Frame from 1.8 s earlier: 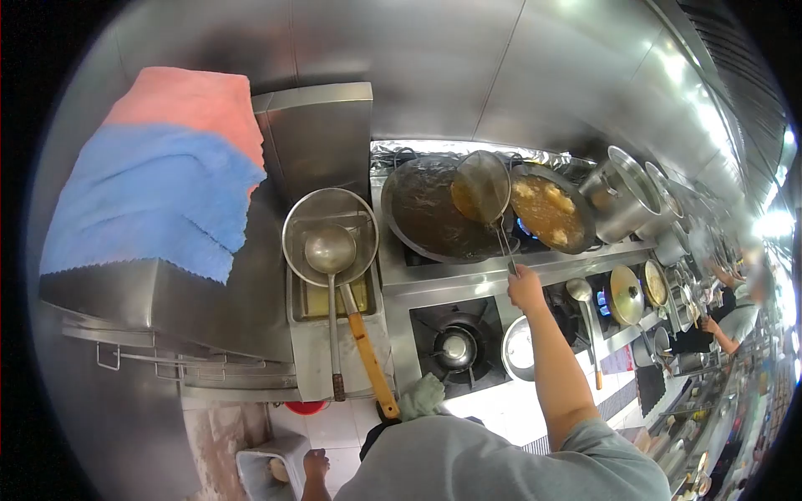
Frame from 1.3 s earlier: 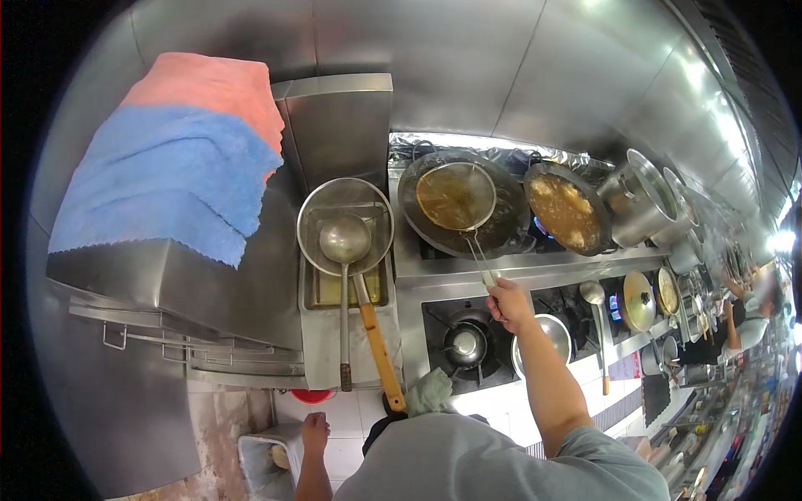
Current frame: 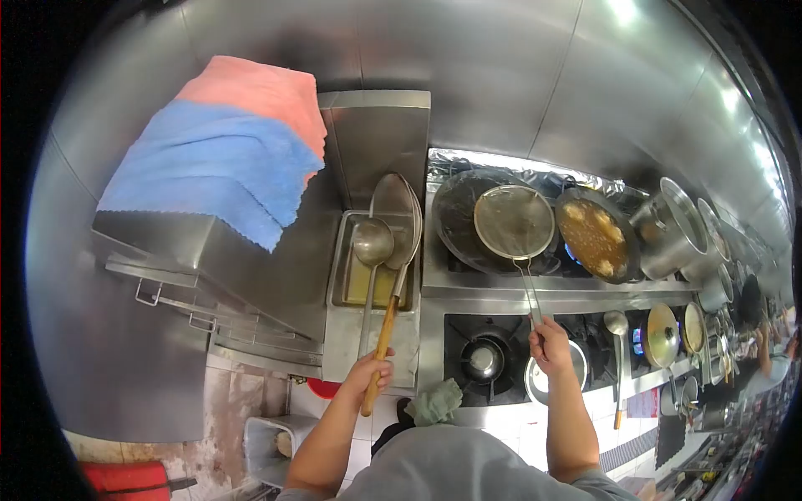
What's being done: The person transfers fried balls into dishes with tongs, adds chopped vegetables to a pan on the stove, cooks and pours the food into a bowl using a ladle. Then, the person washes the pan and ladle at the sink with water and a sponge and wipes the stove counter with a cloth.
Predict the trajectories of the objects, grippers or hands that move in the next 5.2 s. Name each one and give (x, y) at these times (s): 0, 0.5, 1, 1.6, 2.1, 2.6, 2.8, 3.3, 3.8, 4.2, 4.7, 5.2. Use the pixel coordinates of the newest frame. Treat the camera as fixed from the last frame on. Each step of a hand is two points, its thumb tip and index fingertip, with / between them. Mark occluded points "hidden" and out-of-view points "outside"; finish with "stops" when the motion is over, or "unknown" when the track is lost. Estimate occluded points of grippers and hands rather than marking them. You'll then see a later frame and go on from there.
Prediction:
metal-handled mesh skimmer: (514, 223) (479, 198) (369, 270) (394, 290) (231, 415) (224, 475) (229, 445) (606, 196) (626, 221) (630, 223) (628, 227) (634, 236)
wooden-handled mesh strainer: (396, 222) (392, 184) (336, 415) (230, 487) (273, 476) (304, 493) (308, 470) (472, 228) (580, 173) (585, 198) (589, 218) (601, 243)
left hand: (387, 362)/(392, 351) (385, 404)/(388, 381) outside outside outside outside outside (430, 469)/(420, 448) (564, 265)/(558, 263) (577, 272)/(571, 271) (584, 278)/(577, 280) (605, 292)/(601, 298)
right hand: (538, 320)/(532, 315) (527, 309)/(520, 303) (444, 345)/(435, 343) (488, 415)/(476, 409) outside (303, 479)/(280, 469) (363, 477)/(336, 465) (638, 347)/(640, 331) (659, 291)/(657, 278) (662, 302)/(662, 288) (659, 304)/(656, 293) (655, 319)/(655, 309)

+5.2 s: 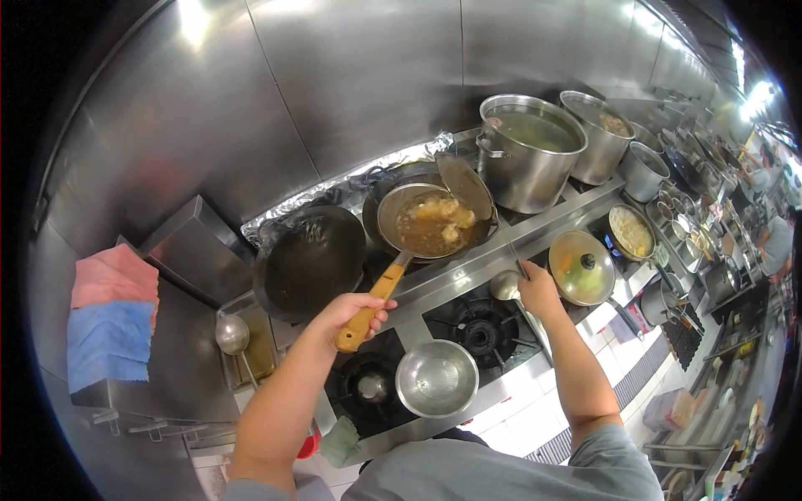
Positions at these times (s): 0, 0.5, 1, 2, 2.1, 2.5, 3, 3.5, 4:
metal-handled mesh skimmer: (465, 188) (458, 164) (422, 196) stops
steel mixing bowl: (436, 378) (436, 378) (436, 378) (436, 378) (436, 378) (436, 378) (436, 378) (437, 378) (414, 430)
left hand: (381, 300)/(393, 304) (417, 295)/(429, 293) (417, 298)/(427, 294) (419, 294)/(430, 291) (419, 294)/(431, 293) (384, 322)/(407, 330) (382, 457)/(383, 455) (426, 413)/(425, 414) (406, 464)/(406, 465)
right hand: (523, 275)/(521, 260) (502, 264)/(497, 255) (450, 271)/(448, 273) (443, 271)/(441, 272) (443, 272)/(440, 273) (463, 286)/(459, 287) (555, 364)/(559, 357) (589, 263)/(589, 252) (575, 272)/(573, 256)

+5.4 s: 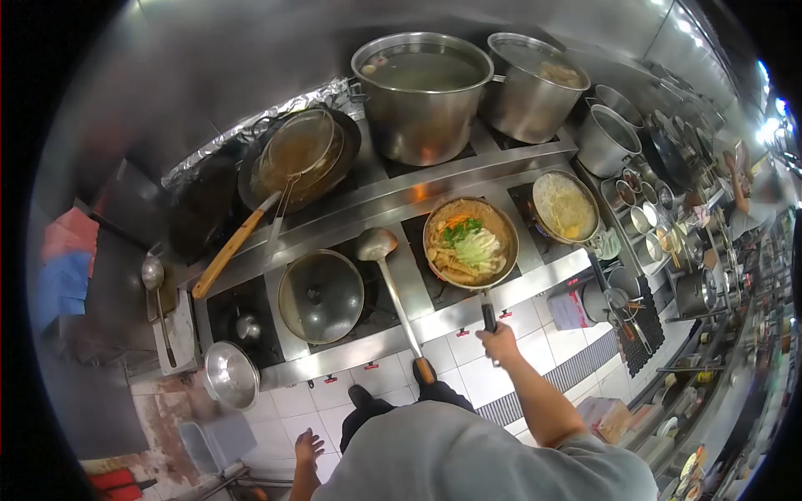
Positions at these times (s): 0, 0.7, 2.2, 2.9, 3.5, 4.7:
steel ladle with orange wooden grip: (375, 244) (375, 244) (202, 179) (202, 206) (243, 140) (500, 229)
left hand: (309, 426)/(309, 427) (324, 439)/(324, 437) (285, 430)/(285, 430) (294, 446)/(294, 444) (293, 431)/(292, 426) (425, 357)/(421, 350)
right hand: (478, 329)/(484, 333) (477, 331)/(481, 336) (207, 235)/(210, 215) (198, 243)/(203, 236) (239, 245)/(259, 220) (541, 357)/(543, 330)

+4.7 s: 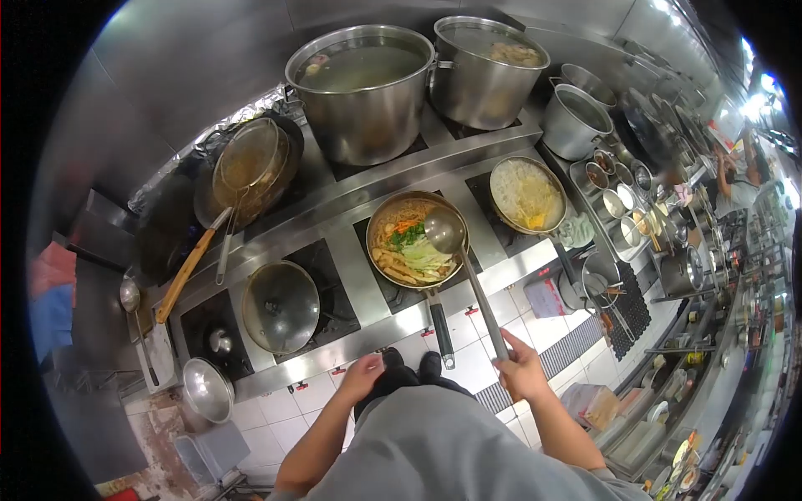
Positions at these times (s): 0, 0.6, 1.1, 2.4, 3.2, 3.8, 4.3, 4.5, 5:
steel ladle with orange wooden grip: (445, 229) (426, 217) (416, 256) (409, 218) (541, 266) (569, 496) outside outside outside
black-handled frying pan: (416, 239) (415, 247) (414, 242) (420, 241) (440, 274) (514, 449) outside outside outside
cooked vegetable stew: (412, 248) (414, 257) (422, 246) (416, 248) (442, 281) (515, 473) outside outside outside
left hand: (383, 364)/(379, 355) (423, 343)/(419, 350) (417, 336)/(411, 344) (422, 338)/(419, 349) (385, 372)/(381, 369) (428, 482)/(428, 475) outside outside outside
right hand: (498, 363)/(501, 333) (514, 328)/(513, 298) (544, 277)/(521, 265) (491, 340)/(489, 309) (488, 432)/(502, 415) outside outside outside outside

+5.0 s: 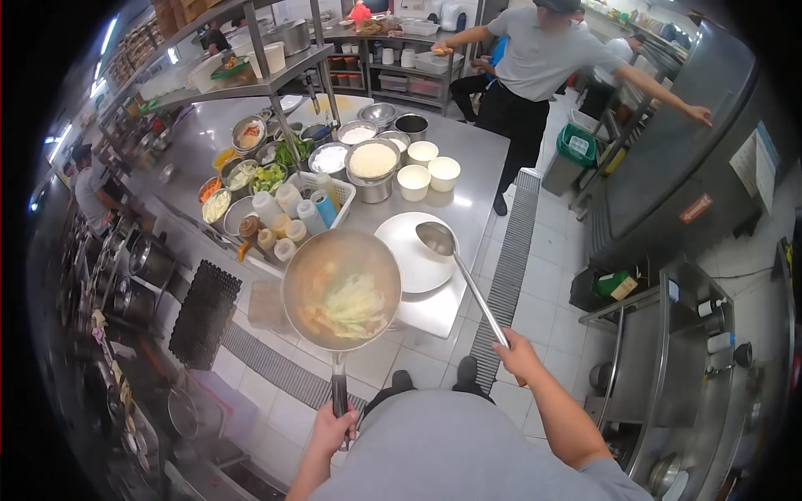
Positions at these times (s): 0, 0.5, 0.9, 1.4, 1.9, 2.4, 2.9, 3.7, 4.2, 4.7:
steel ladle with orange wooden grip: (436, 238) (380, 222) (421, 218) (439, 216) (445, 225) (411, 224) (409, 240) (388, 212) (389, 222) (388, 221)
black-handled frying pan: (342, 289) (372, 265) (390, 241) (399, 231) (394, 221) (393, 216) (391, 209) (353, 190) (361, 188) (364, 189)
cooked vegetable stew: (346, 303) (375, 276) (397, 257) (410, 248) (418, 250) stops
left hand: (356, 410)/(351, 410) (399, 381)/(392, 383) (410, 352)/(403, 356) (399, 338)/(387, 341) (376, 330)/(364, 325) (362, 321)/(351, 314) (358, 313)/(346, 304) (355, 318)/(342, 313) (354, 307)/(338, 302) (356, 307)/(342, 304)
right hand: (494, 346)/(497, 331) (504, 315)/(498, 294) (507, 313)/(499, 312) (508, 310)/(500, 311) (518, 324)/(509, 312) (490, 310)/(489, 285) (498, 319)/(493, 298) (487, 289)/(482, 264) (497, 291)/(488, 266) (498, 290)/(490, 266)

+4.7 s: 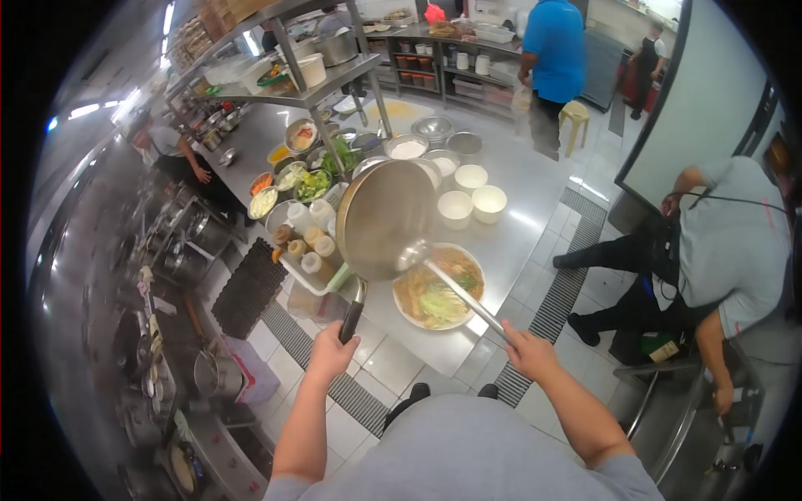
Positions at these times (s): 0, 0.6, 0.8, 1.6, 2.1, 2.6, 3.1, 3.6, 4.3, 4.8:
steel ladle with orange wooden grip: (411, 254) (429, 235) (425, 251) (431, 258) (404, 283) (541, 299) (703, 471) (706, 489) (732, 465) (713, 449)
black-handled frying pan: (387, 220) (416, 210) (418, 211) (354, 227) (298, 265) (502, 304) (685, 453) (720, 443) (691, 445) (712, 447)
cooked vegetable stew: (440, 292) (440, 292) (440, 292) (440, 292) (426, 296) (489, 343) (574, 403) hidden hidden hidden
left hand: (357, 336)/(347, 329) (384, 323)/(372, 314) (379, 319)/(369, 308) (339, 337)/(334, 337) (310, 383)/(307, 382) (416, 407)/(414, 402) (594, 478)/(591, 473) (683, 437)/(679, 431) (665, 433)/(661, 427) (711, 391)/(721, 386)
right hand: (510, 346)/(507, 320) (487, 350)/(484, 331) (499, 365)/(503, 338) (486, 395)/(494, 364) (499, 385)/(498, 353) (526, 463)/(537, 444) outside outside (712, 484)/(709, 480) (691, 474)/(688, 472)

